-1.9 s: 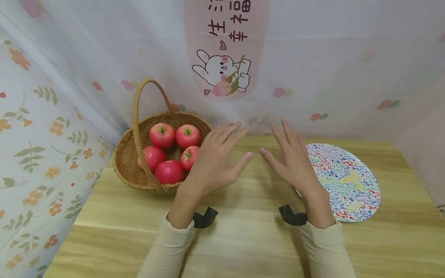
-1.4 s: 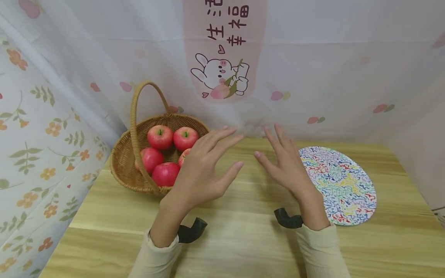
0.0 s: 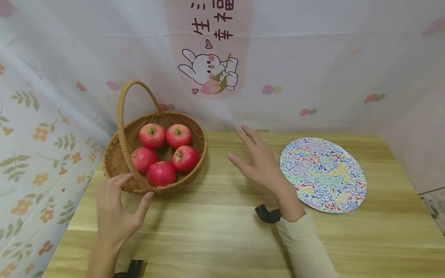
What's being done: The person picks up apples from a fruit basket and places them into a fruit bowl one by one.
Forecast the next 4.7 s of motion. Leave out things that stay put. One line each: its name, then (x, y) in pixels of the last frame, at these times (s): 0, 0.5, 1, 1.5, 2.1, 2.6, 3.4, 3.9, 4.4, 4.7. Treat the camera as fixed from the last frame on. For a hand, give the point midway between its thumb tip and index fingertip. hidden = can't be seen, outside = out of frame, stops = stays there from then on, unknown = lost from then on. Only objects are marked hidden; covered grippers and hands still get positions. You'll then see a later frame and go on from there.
red apple: (186, 158) (186, 158) (186, 158) (186, 158) (186, 158) (182, 160) (183, 161) (180, 161) (176, 153) (175, 149)
left hand: (143, 186) (151, 191) (151, 190) (151, 191) (150, 190) (151, 191) (152, 193) (151, 193) (151, 193) (148, 190)
right hand: (235, 144) (214, 142) (196, 135) (177, 145) (179, 157) (178, 164) (182, 164) (181, 162) (175, 154) (174, 150)

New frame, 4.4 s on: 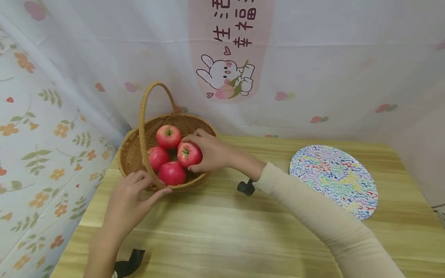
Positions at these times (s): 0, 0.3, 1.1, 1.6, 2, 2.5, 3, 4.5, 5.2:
red apple: (190, 154) (189, 151) (203, 142) (225, 146) (236, 154) (245, 153) (255, 149) (291, 145) (309, 145)
left hand: (165, 193) (162, 190) (160, 185) (159, 186) stops
right hand: (188, 156) (187, 151) (201, 141) (224, 145) (235, 153) (244, 153) (256, 147) (293, 142) (312, 142)

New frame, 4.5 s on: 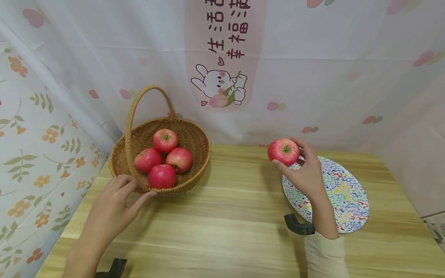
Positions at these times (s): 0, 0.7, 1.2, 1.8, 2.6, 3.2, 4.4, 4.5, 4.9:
red apple: (284, 152) (301, 153) (319, 155) (321, 156) (319, 160) stops
right hand: (285, 150) (303, 150) (324, 151) (327, 152) (324, 156) (324, 156) (324, 157) (324, 157) (328, 154)

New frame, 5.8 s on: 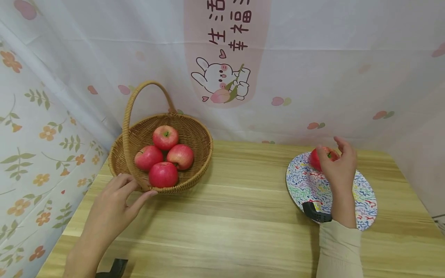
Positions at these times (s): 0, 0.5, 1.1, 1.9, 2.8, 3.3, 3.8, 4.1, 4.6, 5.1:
right hand: (332, 141) (319, 138) (305, 137) (293, 137) (274, 140) (263, 136) (241, 135) (225, 126) (192, 120) (179, 120)

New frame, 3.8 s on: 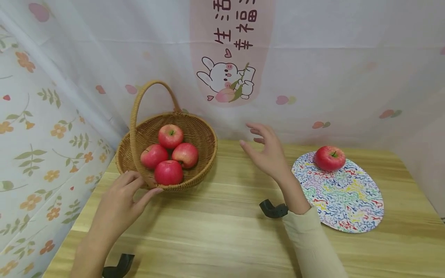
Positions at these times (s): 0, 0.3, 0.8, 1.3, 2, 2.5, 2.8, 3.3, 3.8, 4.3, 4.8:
right hand: (246, 134) (229, 125) (197, 119) (184, 119) (167, 126) (159, 129) (161, 135) (164, 138) (164, 137) (165, 134) (171, 133)

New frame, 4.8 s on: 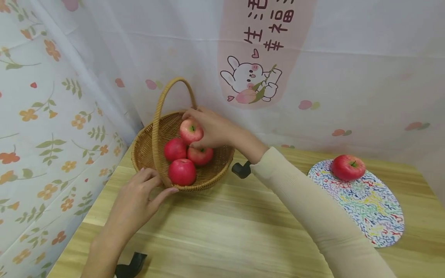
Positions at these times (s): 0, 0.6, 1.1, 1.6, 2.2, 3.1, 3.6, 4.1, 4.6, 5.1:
red apple: (192, 130) (206, 131) (234, 134) (252, 147) (269, 146) (321, 148) (343, 153) (376, 163) (383, 173) (384, 180)
right hand: (189, 131) (202, 132) (229, 132) (248, 146) (268, 144) (320, 145) (344, 149) (378, 157) (385, 168) (386, 175)

